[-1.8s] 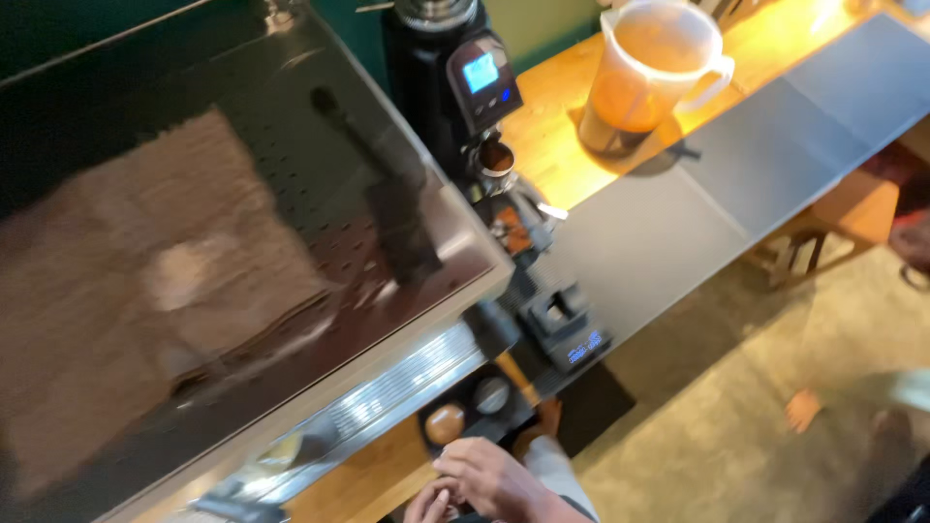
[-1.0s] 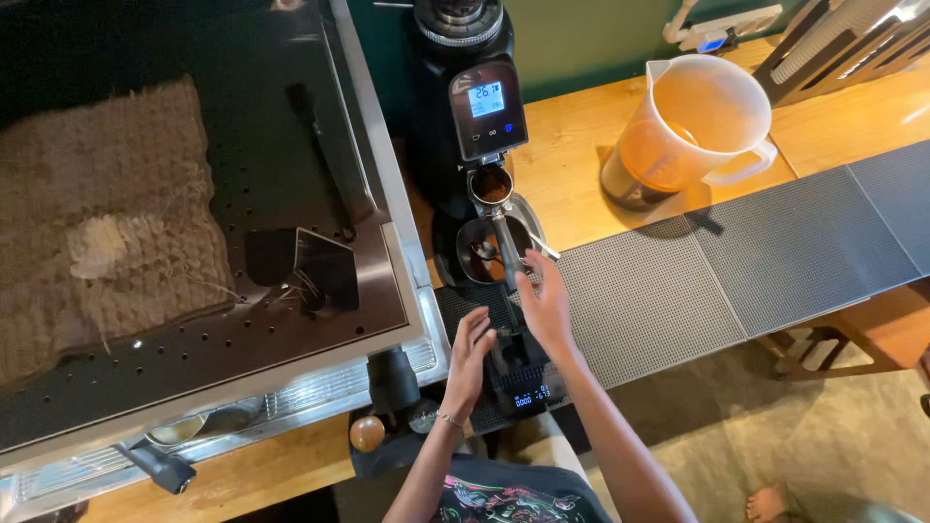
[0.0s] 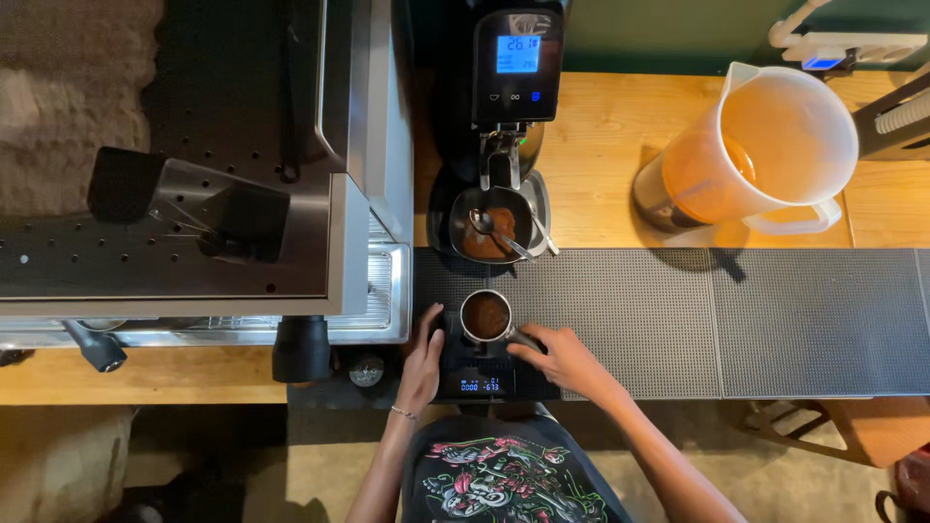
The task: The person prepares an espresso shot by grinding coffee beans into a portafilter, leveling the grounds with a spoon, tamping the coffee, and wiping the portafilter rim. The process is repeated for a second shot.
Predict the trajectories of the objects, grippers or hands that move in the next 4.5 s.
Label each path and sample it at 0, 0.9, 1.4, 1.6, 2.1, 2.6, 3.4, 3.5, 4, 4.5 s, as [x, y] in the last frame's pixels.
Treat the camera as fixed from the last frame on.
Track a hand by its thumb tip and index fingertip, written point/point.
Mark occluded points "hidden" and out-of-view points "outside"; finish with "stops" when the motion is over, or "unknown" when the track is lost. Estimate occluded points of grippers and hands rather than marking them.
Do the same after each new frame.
black-handled portafilter: [500, 325] [498, 347] stops
metal spoon: [496, 232] [496, 232] [503, 241] [501, 234] [502, 235] [513, 241] [509, 341] [518, 297] [505, 243] [503, 247]
metal dosing ring: [485, 315] [473, 341] stops
right hand: [509, 346]/[520, 342] [530, 307]/[533, 314] [527, 269]/[548, 252] [524, 248]/[534, 240] [539, 229]/[524, 227] [557, 237]/[542, 235] [550, 344]/[534, 345] [563, 308]/[545, 311] [542, 245]/[526, 243] [541, 245]/[526, 240]

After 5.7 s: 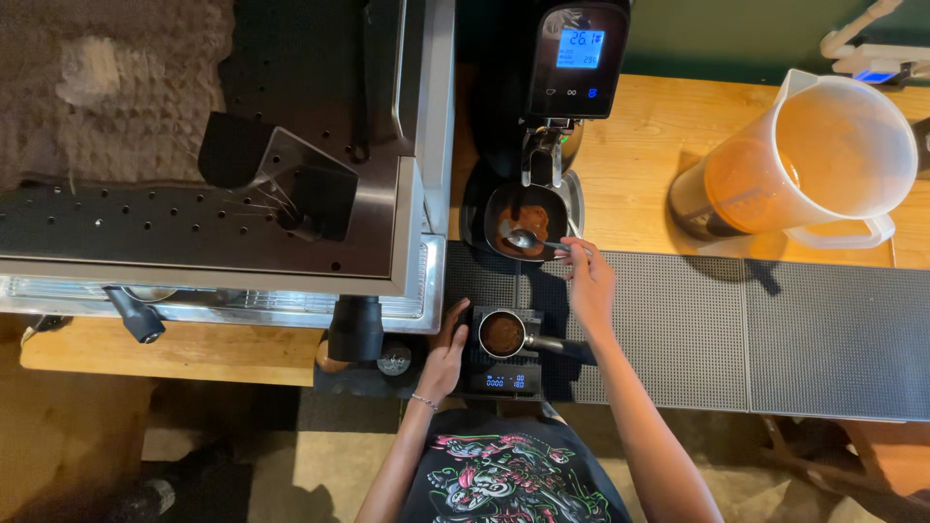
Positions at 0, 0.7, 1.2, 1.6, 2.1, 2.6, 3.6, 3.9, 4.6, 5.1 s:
black-handled portafilter: [526, 341] [526, 341] [526, 341] [526, 341] [520, 341] [481, 380] [382, 418] [378, 425] [383, 417] [375, 424]
metal spoon: [539, 243] [545, 246] [533, 321] [532, 246] [532, 239] [532, 239] [532, 239] hidden hidden hidden
metal dosing ring: [501, 334] [501, 334] [501, 334] [501, 334] [497, 334] [467, 367] [384, 403] [387, 403] [441, 362] [441, 371]
round black coffee distributor: [394, 359] [394, 359] [394, 359] [394, 359] [394, 359] [394, 359] [394, 359] [394, 359] [394, 359] [376, 410]
left hand: [462, 328]/[467, 303] [463, 327]/[467, 303] [462, 328]/[466, 304] [462, 328]/[467, 303] [449, 385]/[454, 358] [403, 421]/[420, 405] [379, 435]/[385, 460] stops
right hand: [577, 248]/[561, 244] [592, 250]/[575, 244] [588, 328]/[567, 330] [568, 255]/[557, 247] [547, 366]/[559, 345] [503, 417]/[506, 393] [369, 433]/[389, 387] [374, 424]/[391, 376] [393, 377]/[378, 348] [382, 434]/[363, 395]

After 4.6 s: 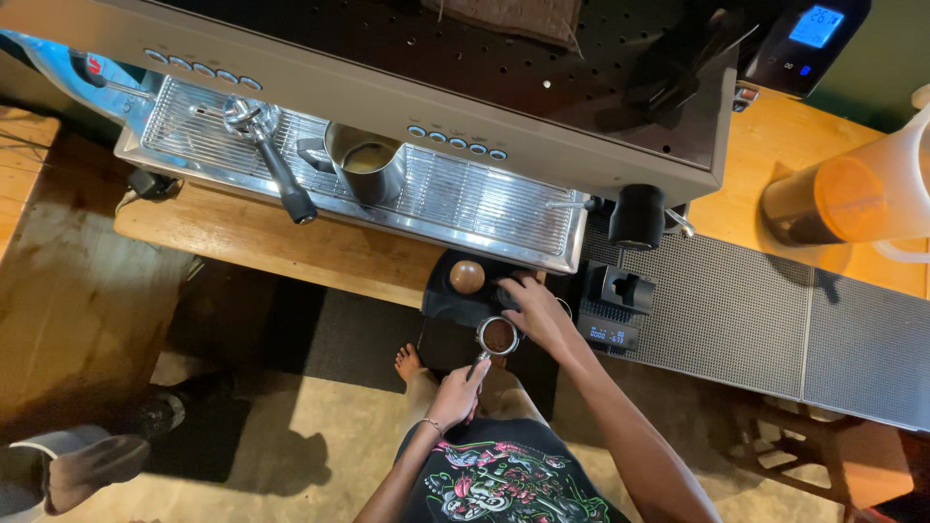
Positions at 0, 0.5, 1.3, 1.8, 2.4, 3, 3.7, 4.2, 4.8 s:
black-handled portafilter: [490, 352] [482, 357] [482, 355] [480, 357] [444, 339] [436, 347] [429, 351] stops
round black coffee distributor: [507, 292] [499, 340] [496, 334] [494, 338] [505, 313] [515, 292] stops
wooden-handled tamper: [466, 276] [466, 276] [466, 276] [466, 276] [463, 278] [451, 327] [432, 310] [425, 314] [429, 302]
left hand: [488, 362]/[481, 393] [485, 364]/[479, 395] [485, 358]/[477, 393] [485, 360]/[476, 395] [448, 355]/[436, 386] [446, 352]/[436, 387] [445, 342]/[428, 382] [448, 348]/[433, 375] [448, 344]/[431, 384]
right hand: [506, 315]/[498, 284] [499, 364]/[488, 324] [487, 341]/[497, 307] [494, 358]/[486, 323] [464, 302]/[469, 258] [459, 346]/[447, 311] [405, 312]/[430, 307] [413, 310]/[420, 302] [415, 309]/[433, 293]

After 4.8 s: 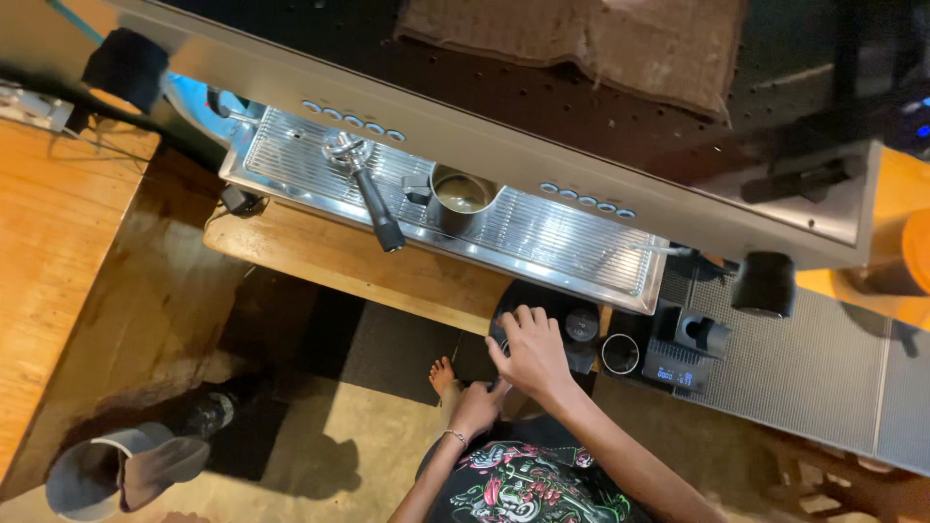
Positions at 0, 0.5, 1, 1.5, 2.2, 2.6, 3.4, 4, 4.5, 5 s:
black-handled portafilter: [496, 384] [507, 369] [486, 406] [473, 325] [507, 240] [488, 219] [518, 245] stops
wooden-handled tamper: [503, 334] [535, 322] [542, 311] stops
small steel pitcher: [461, 198] [461, 198] [461, 198] [461, 198] [461, 198] [461, 198] [461, 198] [461, 198] [489, 209] [520, 216]
left hand: [514, 374]/[494, 413] [523, 397]/[493, 408] [502, 420]/[490, 434] [458, 342]/[452, 380] [399, 313]/[420, 338] [410, 336]/[426, 349] [431, 252]/[438, 241] [440, 206]/[415, 156] [468, 216]/[451, 169] [503, 228]/[490, 180]
right hand: [488, 340]/[505, 324] [536, 336]/[540, 303] [481, 347]/[493, 362] [478, 348]/[447, 350] [517, 225]/[506, 225] [521, 192]/[515, 196] [547, 206]/[519, 200] [566, 201]/[519, 199] [571, 232]/[572, 217] [528, 239]/[571, 202]

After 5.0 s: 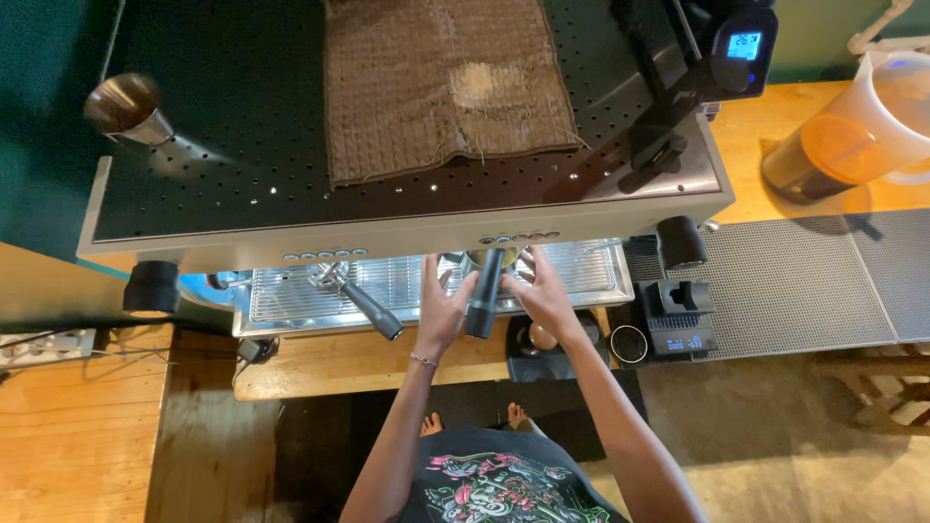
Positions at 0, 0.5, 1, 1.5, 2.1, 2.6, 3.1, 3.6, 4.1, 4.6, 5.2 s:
black-handled portafilter: [357, 298] [357, 298] [357, 298] [354, 290] [528, 391] [681, 354] [699, 357] [686, 360] [712, 358] [725, 343] [722, 316]
metal dosing ring: [628, 343] [628, 343] [628, 343] [628, 343] [628, 343] [646, 339] [663, 349] [636, 347] [674, 363] [647, 346] [636, 350]
left hand: [476, 281]/[450, 248] [464, 286]/[441, 252] [364, 343]/[355, 323] [355, 360]/[360, 346] [501, 361]/[512, 349] [694, 350]/[695, 317] [707, 343]/[717, 297] [653, 348]/[677, 315] [712, 365]/[726, 321] [694, 339]/[702, 313] [668, 321]/[671, 326]
right hand: [502, 281]/[523, 237] [501, 279]/[529, 238] [414, 336]/[410, 321] [363, 313]/[365, 292] [539, 427]/[524, 419] [695, 375]/[689, 374] [725, 380]/[732, 370] [714, 380]/[719, 371] [745, 370]/[747, 364] [770, 349]/[759, 342] [760, 328]/[748, 321]

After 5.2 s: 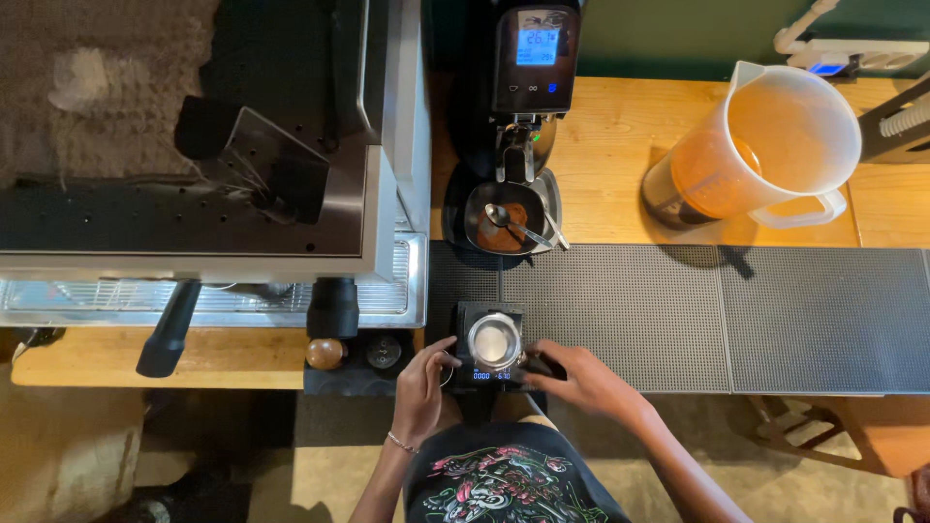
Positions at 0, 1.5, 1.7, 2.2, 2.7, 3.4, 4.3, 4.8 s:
black-handled portafilter: [516, 353] [516, 328] [516, 328] [516, 328] [516, 328] [516, 328] [502, 328] [529, 229]
metal dosing ring: [440, 372] [485, 323] [483, 324] [483, 324] [483, 324] [483, 324] [479, 325] [523, 202]
left hand: [437, 357]/[457, 358] [493, 348]/[471, 296] [457, 354]/[445, 318] [438, 354]/[440, 330] [442, 354]/[443, 334] [440, 355]/[445, 335] [435, 353]/[449, 324] [441, 350]/[452, 327]
right hand: [523, 379]/[524, 367] [529, 402]/[519, 371] [537, 383]/[532, 356] [543, 352]/[543, 354] [542, 349]/[540, 342] [542, 355]/[539, 343] [537, 340]/[543, 333] [524, 271]/[526, 261]

